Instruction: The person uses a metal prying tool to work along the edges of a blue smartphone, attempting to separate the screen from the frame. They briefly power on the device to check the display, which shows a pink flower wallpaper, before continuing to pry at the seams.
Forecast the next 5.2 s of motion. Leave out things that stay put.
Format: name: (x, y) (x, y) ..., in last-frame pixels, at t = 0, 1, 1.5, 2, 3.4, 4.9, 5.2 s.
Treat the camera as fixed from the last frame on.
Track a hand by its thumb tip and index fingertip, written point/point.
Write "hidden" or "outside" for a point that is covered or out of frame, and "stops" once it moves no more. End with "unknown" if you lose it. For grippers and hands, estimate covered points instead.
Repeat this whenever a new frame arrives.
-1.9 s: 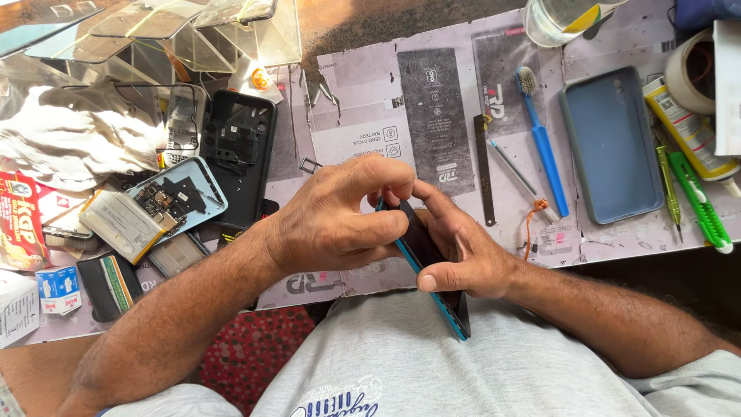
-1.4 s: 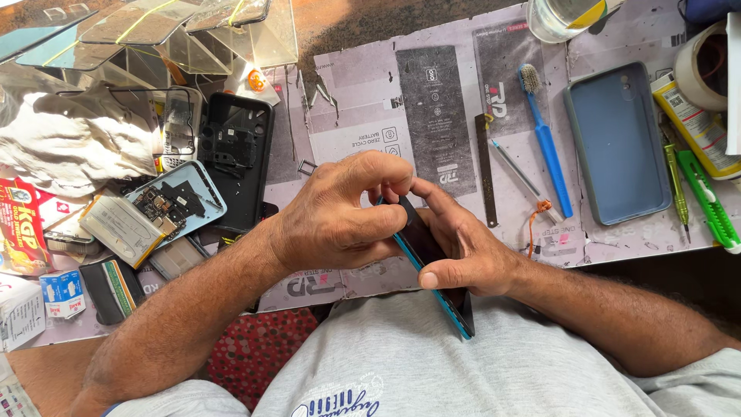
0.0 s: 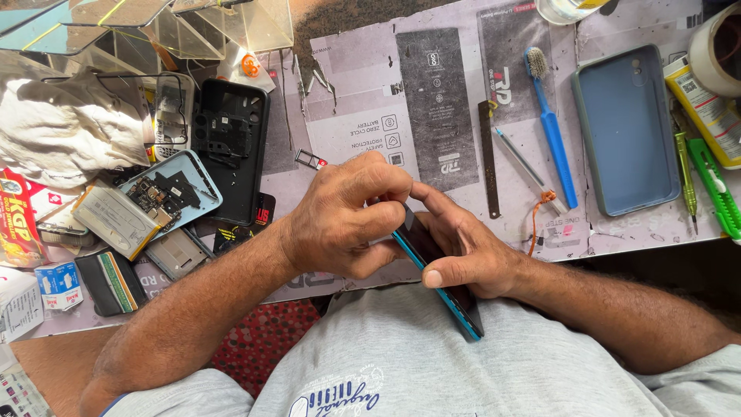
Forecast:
blue smartphone: (434, 262) (425, 257) (429, 269) (437, 290) stops
left hand: (407, 238)/(381, 228) (411, 267)/(373, 263) (411, 272)/(381, 268) (425, 292)/(398, 278) (427, 310)/(401, 294) (425, 319)/(397, 291) (426, 315)/(396, 288)
right hand: (427, 276)/(393, 186) (426, 300)/(393, 176) (425, 304)/(399, 193) (434, 313)/(405, 226) (439, 325)/(398, 247) (441, 329)/(399, 250) (441, 323)/(399, 249)

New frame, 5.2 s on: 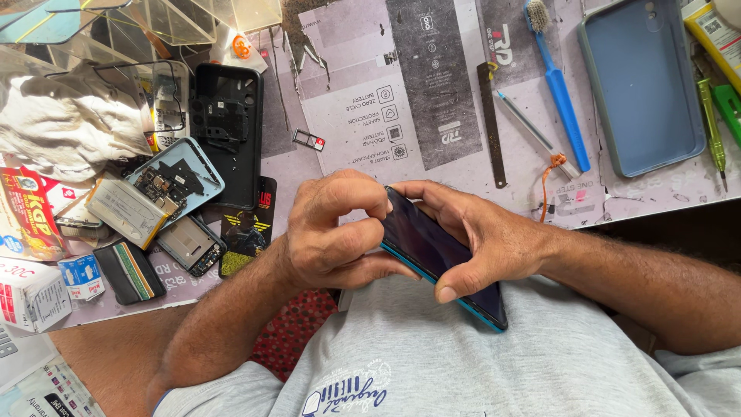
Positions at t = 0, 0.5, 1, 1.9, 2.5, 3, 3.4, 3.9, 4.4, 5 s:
blue smartphone: (440, 255) (432, 216) (422, 157) (428, 142) (418, 141) (416, 135) (401, 163) (395, 136) (391, 129) (389, 126)
left hand: (417, 285)/(369, 245) (409, 230)/(372, 173) (412, 230)/(400, 170) (406, 222)/(405, 178) (402, 235)/(410, 192) (386, 222)/(386, 184) (334, 223)/(340, 180) (342, 226)/(335, 184) (346, 221)/(336, 181) (348, 223)/(339, 182)
right hand: (440, 296)/(384, 201) (427, 239)/(401, 150) (410, 178)/(422, 76) (408, 152)/(435, 75) (407, 144)/(419, 85) (404, 138)/(409, 87) (432, 202)/(457, 60) (410, 222)/(391, 151) (401, 208)/(387, 145) (382, 219)/(385, 130)

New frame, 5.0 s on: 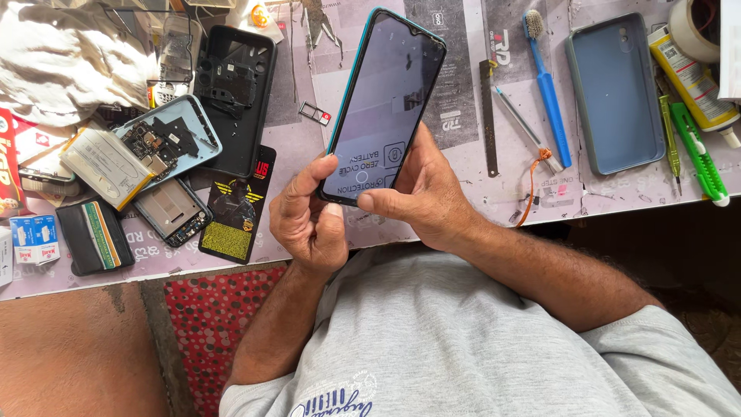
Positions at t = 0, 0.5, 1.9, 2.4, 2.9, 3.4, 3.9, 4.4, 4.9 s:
blue smartphone: (382, 109) (384, 113) (409, 167) (407, 161) (406, 160) (407, 164) stops
left hand: (326, 209)/(324, 160) (324, 204)/(324, 157) (342, 198)/(363, 158) (341, 198)/(358, 154) (346, 205)/(351, 143) (334, 213)/(337, 135) (333, 209)/(334, 146) (329, 199)/(331, 146) (330, 196)/(333, 143)
right hand: (364, 201)/(377, 116) (420, 182)/(469, 70) (435, 187)/(378, 129) (435, 185)/(379, 125) (431, 181)/(382, 115) (425, 195)/(377, 116) (419, 199)/(373, 117) (413, 200)/(380, 115) (417, 201)/(386, 115)

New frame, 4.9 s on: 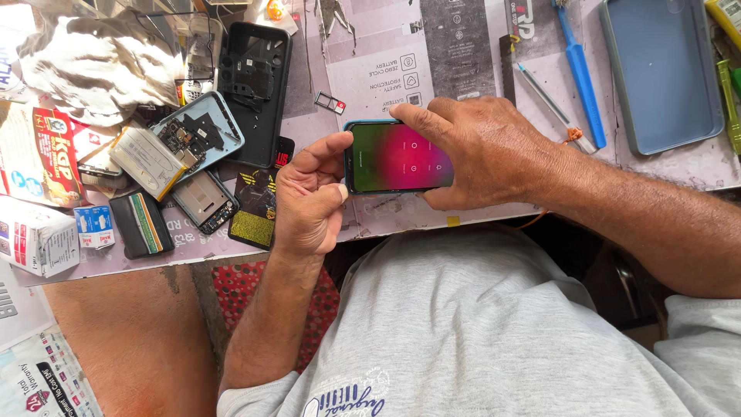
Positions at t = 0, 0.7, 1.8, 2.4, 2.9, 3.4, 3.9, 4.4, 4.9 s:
blue smartphone: (426, 155) (427, 155) (428, 145) (426, 140) (423, 139) stops
left hand: (346, 190)/(347, 137) (347, 186)/(347, 133) (347, 179)/(346, 128) (344, 176)/(342, 124) (341, 175)/(341, 122) (337, 161)/(338, 120) stops
right hand: (436, 193)/(400, 105) (434, 198)/(399, 101) (459, 186)/(434, 93) (452, 181)/(431, 88) (454, 176)/(430, 87) (448, 185)/(432, 90) (441, 191)/(429, 94) (445, 184)/(431, 94) (446, 181)/(430, 89)

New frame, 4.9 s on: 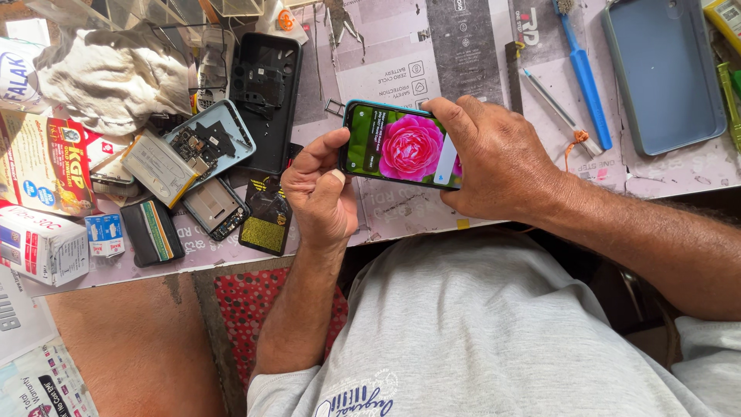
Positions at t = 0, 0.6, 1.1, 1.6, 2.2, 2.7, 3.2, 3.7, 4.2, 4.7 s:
blue smartphone: (419, 148) (410, 143) (407, 142) (409, 137) (404, 167) (400, 138) (397, 138) (392, 147) (380, 159) (390, 168)
flat dark metal prying blade: (514, 87) (514, 87) (514, 87) (514, 87) (514, 87) (514, 87) (486, 107) (322, 111) hidden hidden
left hand: (339, 175)/(340, 135) (338, 160)/(337, 117) (336, 159)/(334, 118) (344, 159)/(332, 111) (415, 193)/(354, 111) (413, 175)/(352, 81) (413, 180)/(357, 74) (419, 182)/(350, 82) (445, 186)/(345, 117) (452, 184)/(365, 135)
right hand: (447, 190)/(430, 103) (430, 191)/(429, 102) (424, 189)/(426, 102) (428, 189)/(418, 105) (429, 233)/(393, 140) (547, 121)/(559, 77) (529, 133)/(517, 104) (514, 133)/(524, 99) (467, 169)/(480, 128) (450, 164)/(472, 121)

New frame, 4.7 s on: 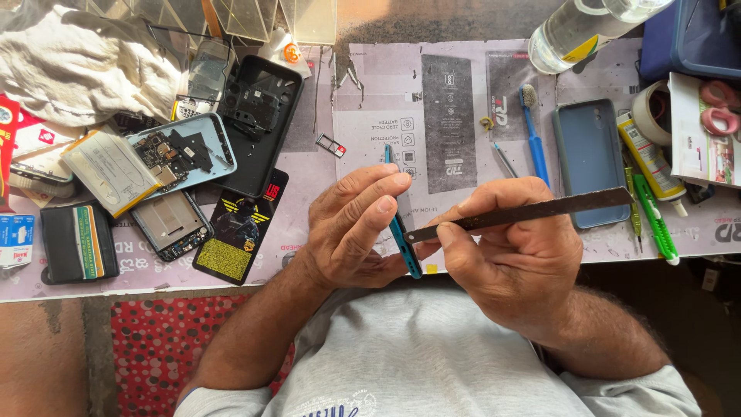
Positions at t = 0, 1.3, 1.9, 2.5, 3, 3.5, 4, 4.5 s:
blue smartphone: (397, 226) (467, 203) (475, 199) (458, 188) stops
flat dark metal prying blade: (520, 214) (551, 136) (564, 151) (546, 154) (544, 115) (531, 117) (532, 90) (533, 102)
left hand: (439, 244)/(392, 199) (478, 211)/(475, 156) (482, 210)/(484, 148) (471, 204)/(460, 144) (470, 202)/(451, 141) (465, 200)/(459, 140) (470, 197)/(466, 137) (470, 198)/(468, 141)
right hand: (447, 230)/(472, 200) (501, 178)/(524, 155) (510, 183)/(534, 164) (492, 179)/(520, 155) (488, 157)/(517, 136) (489, 165)/(517, 136) (480, 135)/(511, 115) (486, 152)/(510, 130)

